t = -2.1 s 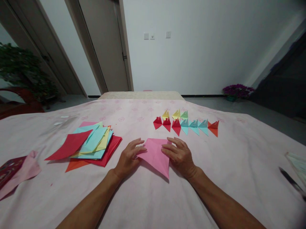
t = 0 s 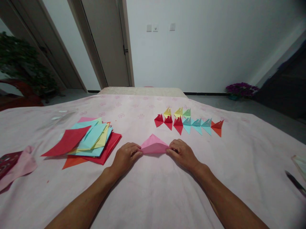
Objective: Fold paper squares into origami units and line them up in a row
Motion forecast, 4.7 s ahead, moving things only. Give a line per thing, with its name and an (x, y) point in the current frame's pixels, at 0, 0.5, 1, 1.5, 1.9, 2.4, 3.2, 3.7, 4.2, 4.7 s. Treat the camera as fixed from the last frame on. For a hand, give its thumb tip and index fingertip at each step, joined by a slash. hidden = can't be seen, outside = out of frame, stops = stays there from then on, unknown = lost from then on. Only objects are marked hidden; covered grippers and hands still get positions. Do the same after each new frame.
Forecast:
left hand: (141, 152)/(141, 154) (140, 148)/(137, 152) (139, 148)/(136, 149) (155, 151)/(155, 154) (162, 152)/(160, 140) (152, 154)/(154, 140) (146, 153)/(145, 140) (146, 152)/(147, 142) (142, 148)/(145, 151) (144, 149)/(150, 147)
right hand: (168, 149)/(171, 154) (167, 144)/(171, 149) (166, 145)/(172, 149) (166, 146)/(172, 146) (170, 146)/(174, 146) (148, 149)/(147, 136) (158, 148)/(159, 136) (162, 148)/(160, 138) (170, 143)/(166, 145) (168, 142)/(161, 139)

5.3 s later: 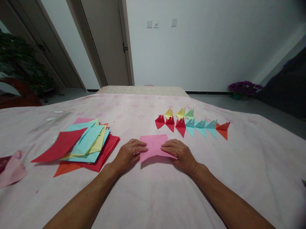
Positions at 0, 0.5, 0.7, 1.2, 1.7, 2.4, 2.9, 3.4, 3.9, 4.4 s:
left hand: (139, 152)/(149, 150) (143, 146)/(142, 150) (143, 144)/(139, 149) (143, 146)/(149, 140) (146, 148)/(151, 141) (143, 145)/(141, 132) (150, 147)/(152, 132) (145, 146)/(145, 145) (144, 146)/(150, 144) (145, 144)/(143, 146)
right hand: (170, 154)/(160, 150) (165, 146)/(169, 149) (166, 142)/(172, 148) (166, 142)/(169, 136) (154, 156)/(152, 139) (165, 147)/(168, 135) (162, 150)/(156, 143) (172, 148)/(164, 140) (171, 150)/(162, 148) (169, 144)/(166, 143)

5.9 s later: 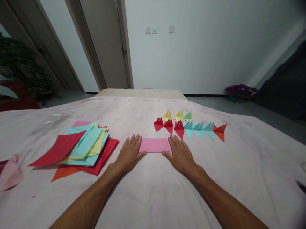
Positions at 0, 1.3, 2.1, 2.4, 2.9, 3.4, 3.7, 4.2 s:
pink paper square: (154, 145) (155, 150) (154, 154) (153, 153) (155, 149) stops
left hand: (145, 152)/(142, 137) (146, 146)/(148, 145) (135, 154)/(139, 153) (135, 154)/(139, 153) (135, 154)/(138, 152) (136, 152)/(138, 153) (137, 151)/(138, 153) (135, 150)/(136, 151)
right hand: (164, 151)/(169, 138) (170, 154)/(163, 153) (164, 166)/(156, 161) (160, 167)/(154, 162) (163, 158)/(170, 165) (161, 159)/(168, 166) (163, 158)/(170, 165) (165, 160)/(169, 165)

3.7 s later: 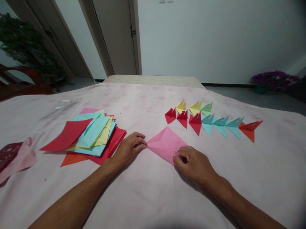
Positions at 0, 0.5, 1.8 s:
left hand: (146, 145)/(147, 147) (144, 143)/(145, 145) (155, 168)/(158, 154)
right hand: (177, 156)/(185, 165) (178, 158)/(184, 165) (180, 159)/(173, 160)

